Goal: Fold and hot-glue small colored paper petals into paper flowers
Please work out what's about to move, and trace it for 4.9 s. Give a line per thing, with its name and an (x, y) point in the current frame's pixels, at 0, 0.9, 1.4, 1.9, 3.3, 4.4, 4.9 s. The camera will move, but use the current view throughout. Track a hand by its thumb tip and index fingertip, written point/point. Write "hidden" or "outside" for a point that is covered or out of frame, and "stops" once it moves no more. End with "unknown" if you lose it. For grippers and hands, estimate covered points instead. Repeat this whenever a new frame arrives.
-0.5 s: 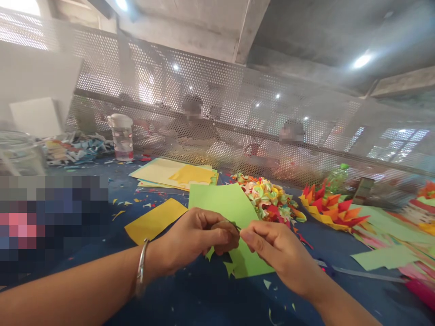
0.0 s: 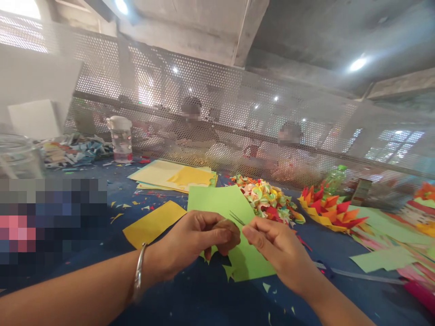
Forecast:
small thread snips: (242, 223) (242, 232) (243, 230) (244, 232) (254, 224) (255, 222) (256, 219)
green paper sheet with scalloped edge: (225, 216) (225, 216) (225, 216) (225, 216) (225, 216) (223, 228) (212, 173)
large cardboard disc with green paper backing: (227, 235) (228, 236) (227, 236) (228, 237) (206, 289) stops
left hand: (236, 234)/(234, 246) (237, 236)/(237, 247) (236, 238)/(237, 249) (237, 237)/(239, 247) (196, 205)/(194, 194) (202, 190)/(200, 186) (184, 162)/(183, 162)
right hand: (244, 228)/(257, 248) (242, 235)/(260, 256) (242, 235)/(262, 254) (243, 236)/(261, 256) (248, 230)/(269, 246) (247, 229)/(263, 241) (250, 225)/(266, 238)

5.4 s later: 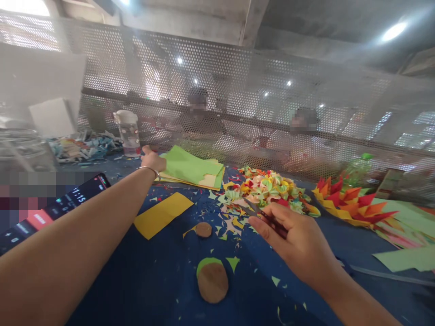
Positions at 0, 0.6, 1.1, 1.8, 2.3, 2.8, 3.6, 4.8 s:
small thread snips: (260, 214) (259, 215) (259, 212) (268, 203) (267, 204) (266, 204) (265, 205) (284, 195)
green paper sheet with scalloped edge: (190, 167) (179, 166) stops
left hand: (177, 162)/(175, 158) (187, 185)/(190, 176) (203, 178)/(203, 172) unknown
right hand: (252, 220)/(272, 235) (251, 219)/(270, 234) (251, 219)/(267, 232) (261, 208)/(275, 223) (260, 208)/(275, 223) (260, 208)/(274, 222) (257, 208)/(272, 223) (270, 198)/(286, 214)

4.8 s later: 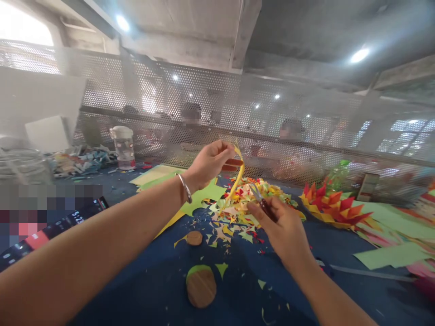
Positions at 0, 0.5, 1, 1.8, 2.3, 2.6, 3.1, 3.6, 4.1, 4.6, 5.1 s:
small thread snips: (262, 201) (279, 195) (288, 205) (223, 229) (200, 240) (204, 246) (232, 213) (228, 217) (221, 229) (217, 235) (215, 240)
small cardboard disc: (194, 238) (194, 238) (194, 238) (194, 238) (192, 239) (197, 241) (226, 211) (222, 213) (212, 222) (207, 227) (200, 231)
yellow paper sheet with scalloped edge: (237, 177) (276, 175) (262, 193) (193, 176) (185, 193) (188, 192) (196, 198) (199, 195) (197, 210) (199, 207) (199, 206)
left hand: (233, 151)/(236, 155) (269, 183)/(263, 186) (242, 192)/(229, 180) (202, 196)/(202, 192) (194, 197)/(196, 197) (192, 197)/(195, 194) (186, 205)/(194, 198) (196, 204)/(204, 200) (209, 212)/(212, 210) (209, 220)/(207, 220) (207, 235)/(212, 230)
right hand: (250, 204)/(265, 218) (266, 200)/(271, 205) (272, 207)/(283, 216) (216, 236)/(224, 239) (194, 246)/(197, 240) (198, 254)/(199, 245) (227, 218)/(228, 211) (223, 222)/(225, 215) (213, 237)/(217, 222) (210, 245)/(211, 226) (209, 252)/(207, 232)

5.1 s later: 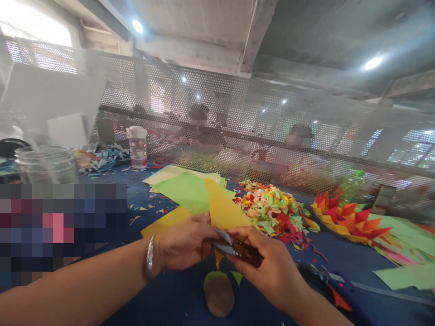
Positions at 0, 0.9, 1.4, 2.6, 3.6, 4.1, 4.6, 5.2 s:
small thread snips: (236, 247) (250, 228) (248, 218) (242, 223) (242, 222) (241, 225) stops
small cardboard disc: (220, 236) (229, 228) (226, 219) (228, 219) (226, 219) (227, 220) (226, 220) (222, 219)
left hand: (233, 242)/(238, 237) (237, 224)/(233, 230) (233, 219)/(234, 219) (234, 219)/(235, 221) (233, 219)/(235, 218) (235, 220)/(237, 222) (234, 218)/(236, 220) (230, 218)/(231, 221)
right hand: (231, 259)/(228, 238) (237, 232)/(243, 230) (244, 223)/(246, 230) (244, 222)/(248, 245) (244, 224)/(248, 246) (244, 222)/(248, 246) (243, 223)/(251, 246) (241, 224)/(252, 247)

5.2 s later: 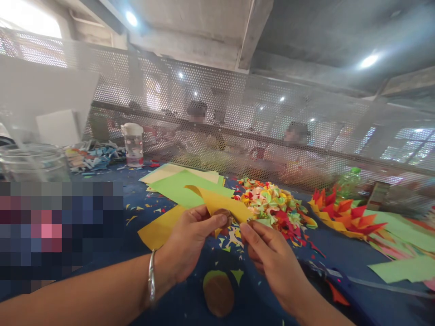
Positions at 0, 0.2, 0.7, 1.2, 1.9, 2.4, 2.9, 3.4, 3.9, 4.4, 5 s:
small cardboard disc: (222, 218) (222, 218) (222, 217) (223, 218) (215, 209) (224, 221) (221, 216) (217, 212) (225, 219) (225, 221) (215, 210)
yellow paper sheet with scalloped edge: (220, 202) (220, 203) (220, 202) (219, 206) (226, 218) (218, 206) (216, 206) (228, 221) (220, 205) (218, 206) (225, 220)
left hand: (230, 217)/(231, 220) (230, 218)/(232, 217) (230, 218)/(232, 219) (232, 220)/(231, 221) (223, 211)/(221, 215) (234, 223)/(231, 231) (229, 217)/(226, 224) (226, 215)/(225, 219) (236, 223)/(234, 228) (238, 224)/(234, 228) (224, 212)/(222, 217)

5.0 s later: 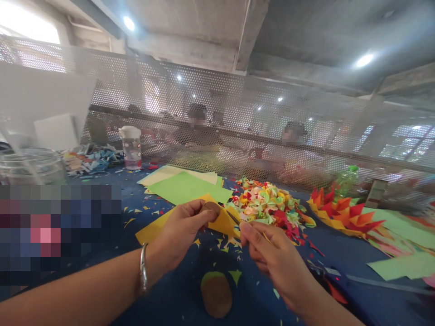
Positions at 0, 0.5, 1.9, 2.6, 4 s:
small thread snips: (239, 225) (255, 215) (239, 225) stops
small cardboard disc: (211, 211) (215, 215) (219, 217) (223, 222) (224, 225)
yellow paper sheet with scalloped edge: (222, 220) (227, 226) (224, 205) (228, 207) (236, 207)
left hand: (220, 213)/(219, 217) (222, 219)/(222, 226) (228, 221)/(222, 227) (235, 226)/(227, 229) (234, 229)/(228, 239)
right hand: (242, 221)/(247, 247) (260, 212)/(260, 238) (243, 221)/(249, 247) stops

